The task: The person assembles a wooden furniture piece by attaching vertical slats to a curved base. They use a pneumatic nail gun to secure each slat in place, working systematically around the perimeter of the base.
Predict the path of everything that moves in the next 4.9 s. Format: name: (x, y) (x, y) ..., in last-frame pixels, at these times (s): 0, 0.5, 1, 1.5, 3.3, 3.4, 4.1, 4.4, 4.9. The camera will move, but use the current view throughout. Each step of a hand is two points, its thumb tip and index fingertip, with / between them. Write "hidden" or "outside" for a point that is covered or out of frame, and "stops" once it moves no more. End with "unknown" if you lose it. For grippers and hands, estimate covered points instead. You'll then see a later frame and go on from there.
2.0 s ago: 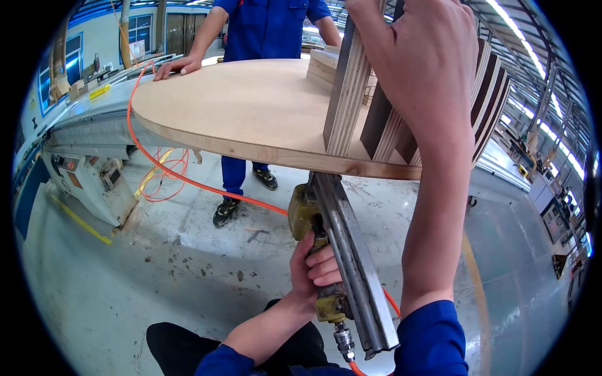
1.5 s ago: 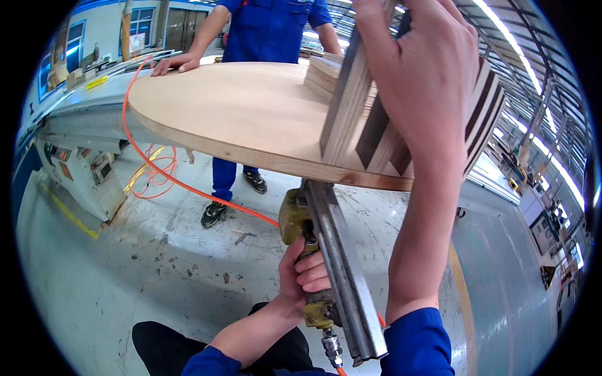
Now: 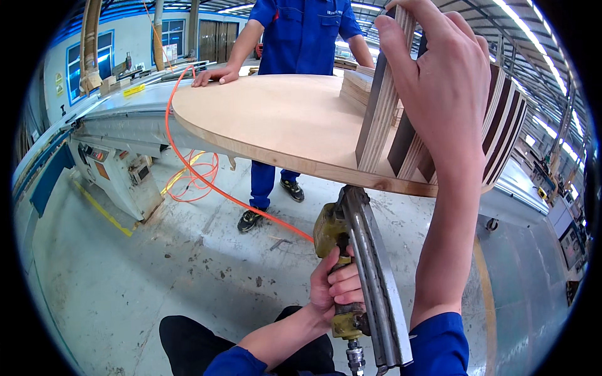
yellow pneumatic nail gun: (352, 271) (352, 272) (351, 275) (311, 273) (161, 94) (162, 94) (146, 89) stops
dark-faced plywood slat: hidden hidden hidden hidden (352, 75) (352, 75) (378, 90) (370, 89) (330, 54)
left hand: (330, 249)/(345, 255) (327, 256)/(356, 259) (326, 260)/(349, 263) (287, 263)/(307, 255) (154, 96)/(160, 88) (154, 95)/(160, 86) (374, 80)/(374, 82) (375, 78)/(372, 82) (319, 104)/(338, 94)
right hand: (375, 18)/(400, 6) (376, 28)/(396, 15) (372, 27)/(391, 15) (379, 28)/(397, 21) (373, 193)/(467, 141) (375, 190)/(466, 140) (408, 176)/(461, 143) (382, 198)/(433, 171) (442, 162)/(474, 129)

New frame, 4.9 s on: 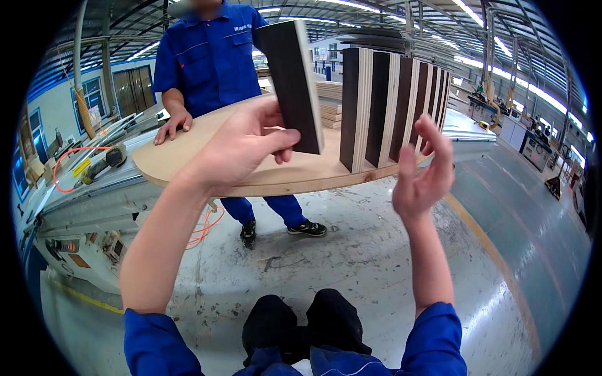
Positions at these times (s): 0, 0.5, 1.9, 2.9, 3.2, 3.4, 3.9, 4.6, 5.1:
dark-faced plywood slat: (293, 86) (315, 100) (298, 94) (315, 105) (318, 111) stops
left hand: (300, 133)/(308, 119) (311, 138)/(324, 128) (319, 152)/(312, 121) (326, 175)/(316, 138) (326, 179)/(316, 143) (325, 178)/(318, 142) (324, 174)/(311, 142) (320, 181)/(314, 146) (321, 179)/(314, 145)
right hand: (403, 145)/(420, 117) (299, 55)/(306, 26) (298, 39)/(322, 16) (302, 42)/(320, 26) (305, 50)/(331, 54) (304, 49)/(330, 52) (310, 50)/(332, 54) (309, 54)/(331, 54) (313, 48)/(334, 53)

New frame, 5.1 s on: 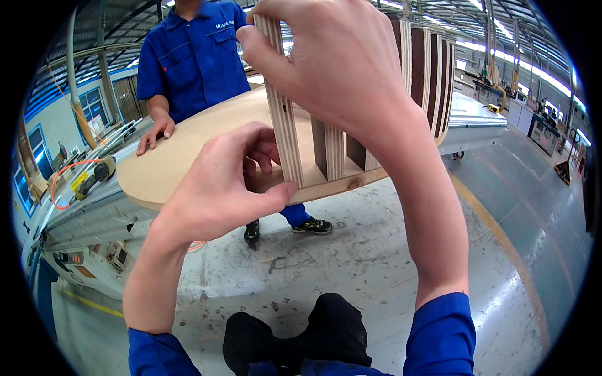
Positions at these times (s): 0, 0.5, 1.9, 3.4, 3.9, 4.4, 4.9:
dark-faced plywood slat: (280, 105) (285, 121) (279, 106) (280, 105) (278, 105) (277, 107) (283, 106)
right hand: (258, 28)/(289, 30) (247, 25)/(290, 33) (253, 28)/(288, 30) (252, 34)/(282, 28) (249, 38)/(277, 30) (248, 39)/(274, 29) (251, 38)/(275, 25)

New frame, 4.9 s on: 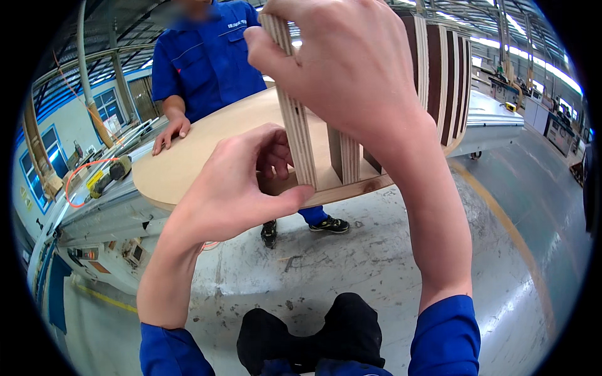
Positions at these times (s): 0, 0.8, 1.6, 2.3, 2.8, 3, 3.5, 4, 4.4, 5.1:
yellow pneumatic nail gun: (110, 176) (110, 176) (110, 176) (110, 176) (110, 176) (110, 176) (101, 180) (211, 324) (310, 285) (338, 274)
dark-faced plywood slat: (293, 108) (292, 106) (295, 106) (323, 116) (340, 102) (321, 109) (301, 109) (275, 115) (289, 113) (290, 116)
left hand: (306, 194)/(300, 149) (311, 198)/(302, 144) (308, 193)/(301, 145) (316, 193)/(312, 140) (112, 160)/(107, 151) (97, 194)/(97, 177) (96, 194)/(91, 186) (208, 325)/(192, 308) (286, 274)/(302, 267) (309, 252)/(331, 250)
right hand: (256, 39)/(281, 25) (252, 45)/(275, 27) (254, 45)/(274, 24) (277, 31)/(295, 13) (304, 25)/(315, 12) (272, 24)/(291, 8) (258, 30)/(282, 16) (245, 33)/(273, 27) (251, 23)/(285, 24) (241, 24)/(283, 25)

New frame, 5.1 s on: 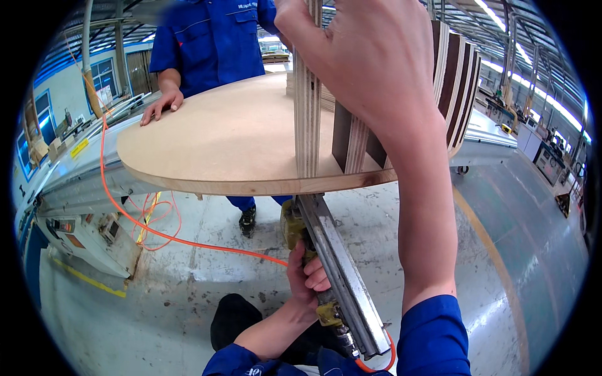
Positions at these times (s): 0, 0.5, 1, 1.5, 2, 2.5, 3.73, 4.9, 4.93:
yellow pneumatic nail gun: (322, 268) (323, 267) (326, 269) (327, 269) (326, 273) (330, 278) (229, 284) (88, 149) (90, 148)
dark-faced plywood slat: (307, 96) (299, 95) (307, 96) (310, 92) (309, 91) (309, 91) (310, 79) stops
left hand: (295, 242)/(318, 242) (289, 247)/(317, 241) (298, 243)/(315, 251) (299, 245)/(312, 260) (300, 250)/(313, 261) (302, 255)/(315, 264) (193, 268)/(211, 262) (90, 149)/(94, 134) (89, 149)/(94, 134)
right hand: outside/(323, 6) (284, 20)/(311, 23) (302, 17)/(328, 20) (303, 14)/(328, 16) (301, 14)/(323, 13) (300, 11)/(322, 8) (305, 170)/(312, 80) (332, 171)/(362, 152) (333, 172)/(362, 154)

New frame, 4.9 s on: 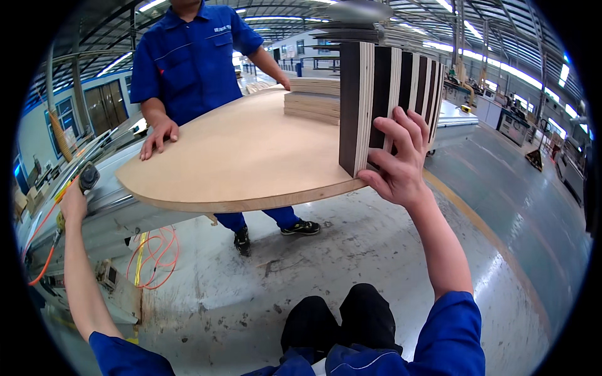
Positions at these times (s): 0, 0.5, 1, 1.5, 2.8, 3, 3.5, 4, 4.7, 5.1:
dark-faced plywood slat: hidden hidden hidden hidden (265, 113) (243, 110) (224, 150) (226, 158) (254, 135) (263, 142)
left hand: (77, 192)/(79, 175) (90, 195)/(87, 176) (91, 192)/(89, 173) (249, 96)/(250, 83) (287, 102)/(269, 103) (274, 123)/(260, 112) (227, 174)/(236, 129) (260, 194)/(238, 129) (295, 153)/(261, 117) (303, 172)/(269, 120)
right hand: (353, 174)/(370, 157) (355, 179)/(378, 164) (373, 168)/(391, 159) (361, 170)/(380, 163) (353, 171)/(374, 155) (354, 170)/(375, 155) (281, 233)/(294, 190) (267, 243)/(268, 235) (303, 203)/(307, 196) (301, 211)/(307, 210)

